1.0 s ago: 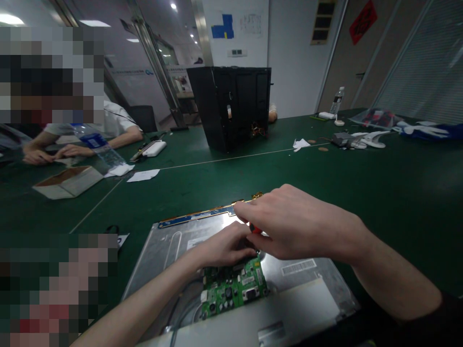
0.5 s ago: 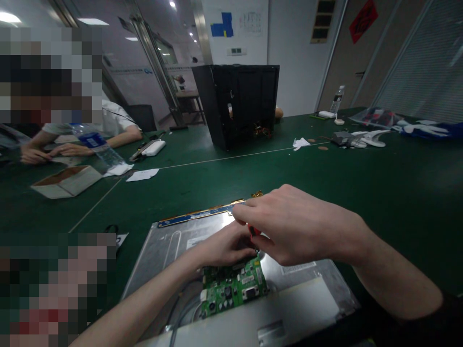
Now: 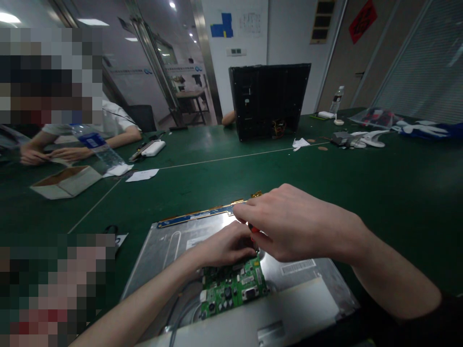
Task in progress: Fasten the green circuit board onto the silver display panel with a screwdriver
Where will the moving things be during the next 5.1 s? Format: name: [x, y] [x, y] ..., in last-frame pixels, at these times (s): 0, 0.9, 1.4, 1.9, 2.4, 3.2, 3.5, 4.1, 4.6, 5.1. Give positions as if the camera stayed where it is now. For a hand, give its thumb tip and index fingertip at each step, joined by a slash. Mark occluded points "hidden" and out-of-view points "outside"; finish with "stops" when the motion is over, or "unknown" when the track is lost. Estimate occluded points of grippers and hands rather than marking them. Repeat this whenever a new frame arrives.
orange and black screwdriver: [254, 229] [254, 230] [256, 227] [259, 221] [273, 205] [293, 210] [300, 217] [298, 228] [297, 242] [302, 250]
left hand: [258, 253]/[257, 251] [256, 251]/[254, 253] [256, 252]/[251, 254] [255, 254]/[258, 252] [230, 221]/[229, 224] [218, 248]/[216, 253] [254, 279]/[256, 285] [253, 308]/[263, 297] [256, 309]/[262, 294] [263, 305]/[263, 298]
right hand: [254, 236]/[250, 230] [252, 235]/[252, 229] [248, 229]/[251, 224] [252, 226]/[255, 220] [264, 216]/[267, 206] [282, 224]/[281, 209] [290, 231]/[286, 213] [292, 239]/[286, 226] [293, 254]/[289, 245] [295, 265]/[296, 259]

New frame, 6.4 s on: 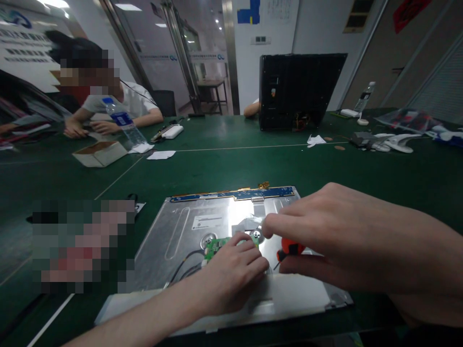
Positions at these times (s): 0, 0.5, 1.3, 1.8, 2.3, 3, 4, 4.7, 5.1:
orange and black screwdriver: [289, 249] [284, 255] [271, 262] [270, 263] [266, 266] [267, 264] [269, 264] [264, 265] [266, 262]
right hand: [282, 261]/[283, 253] [295, 253]/[274, 255] [287, 258]/[268, 270] [286, 258]/[265, 267] [290, 257]/[265, 269] [284, 260]/[264, 269] [294, 258]/[267, 267] [286, 266]/[266, 271] [278, 266]/[268, 268]

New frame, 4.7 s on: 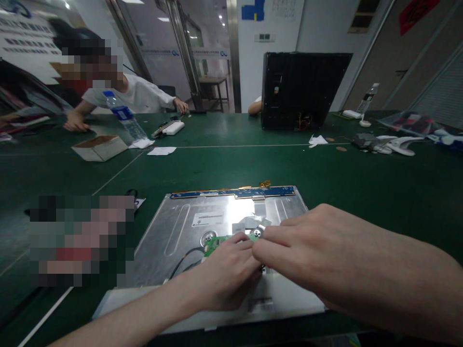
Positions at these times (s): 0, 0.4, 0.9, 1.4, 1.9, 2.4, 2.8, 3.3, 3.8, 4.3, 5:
left hand: [251, 278]/[260, 273] [253, 276]/[264, 266] [249, 284]/[265, 267] [246, 288]/[267, 268] [243, 290]/[265, 269] [244, 290]/[267, 269] [247, 289]/[267, 267] [243, 290]/[267, 266] [245, 287]/[266, 269] [246, 290]/[260, 275] [244, 290]/[264, 271]
right hand: [286, 268]/[266, 272] [278, 267]/[268, 269] [282, 262]/[268, 266] [283, 263]/[263, 264] [285, 264]/[266, 267] [284, 264]/[265, 266] [289, 265]/[271, 269] [286, 265]/[273, 266] [281, 265]/[266, 261] [278, 265]/[269, 271] [275, 264]/[264, 266]

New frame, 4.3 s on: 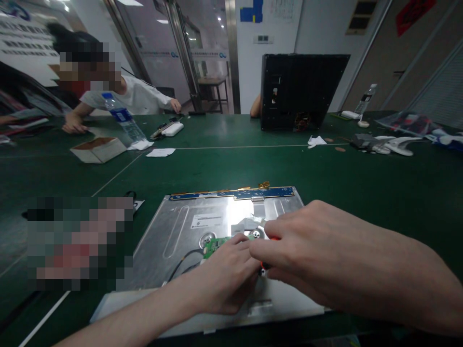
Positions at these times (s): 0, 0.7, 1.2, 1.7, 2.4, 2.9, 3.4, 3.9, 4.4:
right hand: [277, 265]/[267, 272] [273, 264]/[263, 266] [283, 274]/[268, 272] [282, 274]/[269, 271] [282, 276]/[265, 272] [272, 273]/[262, 272] [274, 273]/[264, 274] [281, 273]/[263, 274] [281, 270]/[263, 274]

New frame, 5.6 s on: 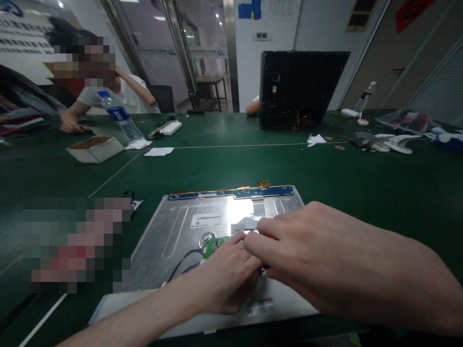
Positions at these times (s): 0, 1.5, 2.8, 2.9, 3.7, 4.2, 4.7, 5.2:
left hand: [247, 289]/[260, 276] [244, 292]/[262, 274] [248, 288]/[265, 273] [248, 288]/[266, 269] [247, 288]/[266, 273] [245, 289]/[262, 275] [247, 289]/[264, 275] [250, 287]/[264, 271]
right hand: [279, 264]/[258, 264] [265, 268]/[260, 266] [276, 275]/[263, 270] [278, 278]/[264, 271] [278, 270]/[255, 265] [281, 277]/[256, 270] [286, 283]/[257, 274] [282, 273]/[260, 270]

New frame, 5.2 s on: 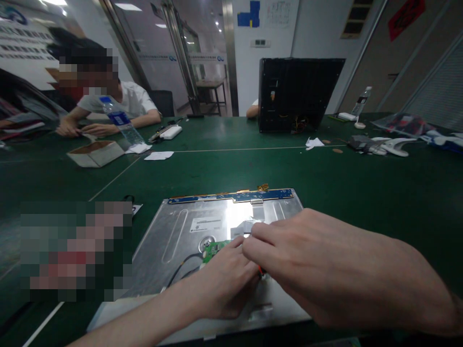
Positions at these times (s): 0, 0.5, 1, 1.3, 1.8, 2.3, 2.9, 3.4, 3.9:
right hand: [282, 276]/[259, 274] [282, 274]/[264, 274] [281, 273]/[268, 274] [270, 267]/[260, 268] [276, 271]/[257, 273] [280, 272]/[259, 274] [271, 270]/[261, 268] [271, 269]/[258, 268] [276, 273]/[257, 272]

